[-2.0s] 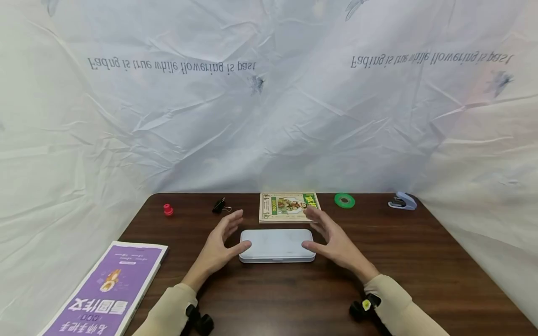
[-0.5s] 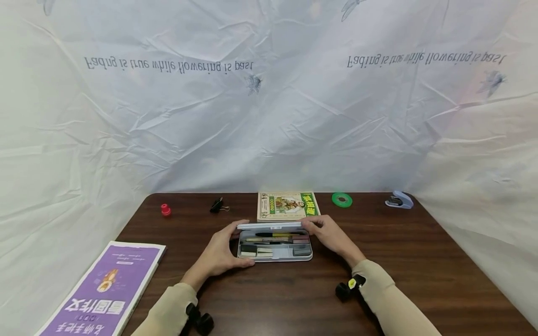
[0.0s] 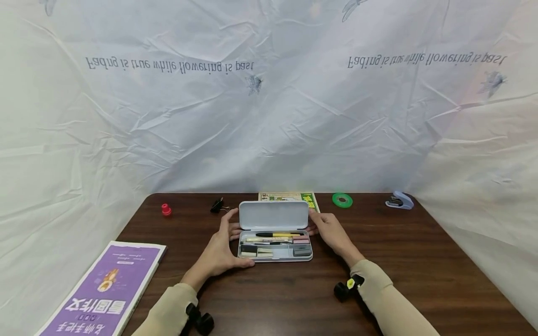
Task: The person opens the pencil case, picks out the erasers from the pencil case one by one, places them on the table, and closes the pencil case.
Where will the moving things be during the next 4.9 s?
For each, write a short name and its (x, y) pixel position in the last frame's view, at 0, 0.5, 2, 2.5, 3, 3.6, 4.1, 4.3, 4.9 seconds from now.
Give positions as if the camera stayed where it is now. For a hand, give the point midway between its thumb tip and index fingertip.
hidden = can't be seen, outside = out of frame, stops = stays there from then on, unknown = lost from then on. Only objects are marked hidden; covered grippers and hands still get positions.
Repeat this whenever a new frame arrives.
salmon pink eraser: (300, 237) (300, 237) (308, 221) (353, 220) (362, 231) stops
right hand: (308, 217) (311, 215) (310, 222) (357, 222) (364, 234) (355, 212) (322, 208) (305, 220) (298, 244)

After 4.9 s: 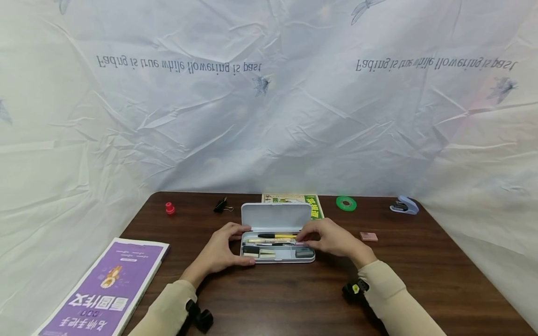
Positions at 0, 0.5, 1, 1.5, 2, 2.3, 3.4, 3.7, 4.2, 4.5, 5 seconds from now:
light pink eraser: (303, 242) (310, 228) (361, 219) (375, 245) (374, 254) stops
blue-gray eraser: (304, 250) (304, 250) (304, 250) (304, 250) (304, 250) (304, 250) (304, 250) (304, 250) (303, 250) (304, 245) (338, 216)
right hand: (302, 246) (313, 231) (366, 223) (380, 248) (377, 257) (375, 254) (313, 229) (303, 250) (301, 254) (306, 244) (342, 219)

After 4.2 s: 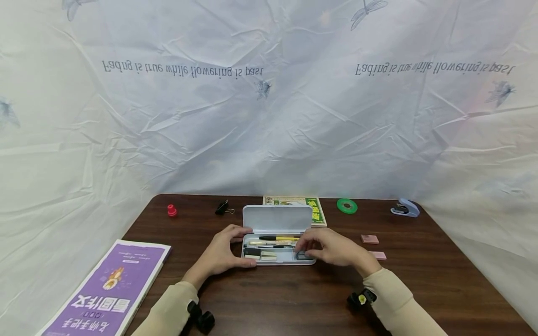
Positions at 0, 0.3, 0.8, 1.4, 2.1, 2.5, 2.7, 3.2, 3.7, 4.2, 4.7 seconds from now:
blue-gray eraser: (303, 252) (305, 246) (338, 218) (341, 238) stops
gray eraser: (306, 258) (306, 258) (306, 258) (306, 258) (306, 258) (306, 258) (304, 256) (305, 253) (341, 237) (347, 248) (349, 251)
right hand: (302, 256) (307, 245) (342, 221) (342, 242) (329, 225) (308, 248) (304, 257) (305, 254) (340, 237) (349, 251) (343, 246)

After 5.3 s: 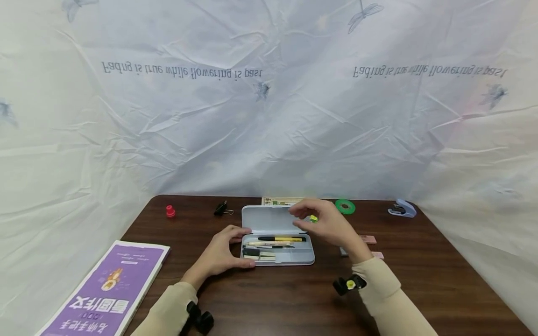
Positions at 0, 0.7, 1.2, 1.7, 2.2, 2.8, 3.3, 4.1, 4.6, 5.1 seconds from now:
cream eraser: (267, 254) (267, 254) (266, 253) (266, 253) (275, 240) (358, 226) (380, 267) (382, 273) stops
right hand: (293, 220) (265, 255) (265, 258) (265, 259) (276, 243) (362, 231) (382, 271) (371, 253) (315, 229) (273, 244)

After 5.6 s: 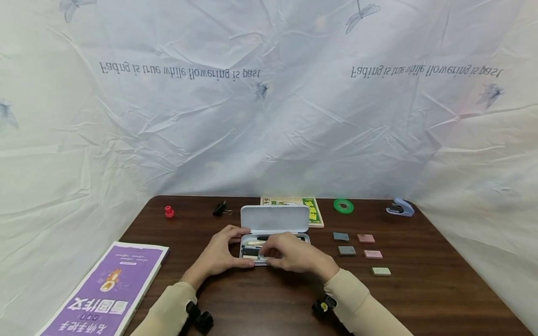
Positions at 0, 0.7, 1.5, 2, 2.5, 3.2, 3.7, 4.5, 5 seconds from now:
off-white eraser: (264, 258) (265, 257) (291, 239) (366, 232) (389, 271) (386, 285) stops
right hand: (263, 262) (263, 263) (287, 242) (365, 237) (386, 274) (381, 289) (380, 286) (294, 216) (252, 226)

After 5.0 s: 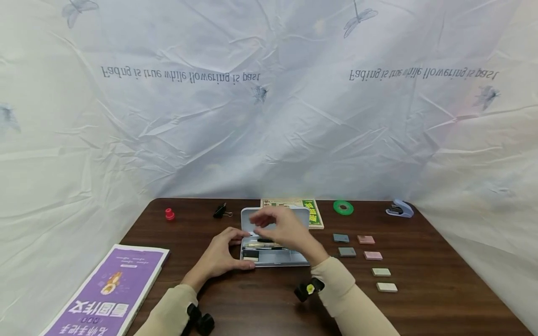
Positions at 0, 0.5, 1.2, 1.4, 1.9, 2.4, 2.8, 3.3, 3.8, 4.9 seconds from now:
black eraser: (250, 254) (248, 253) (252, 246) (264, 236) (315, 223) (352, 244) (352, 265) stops
right hand: (253, 227) (249, 256) (252, 248) (264, 235) (317, 226) (350, 249) (355, 270) (350, 271) (315, 233) (254, 257)

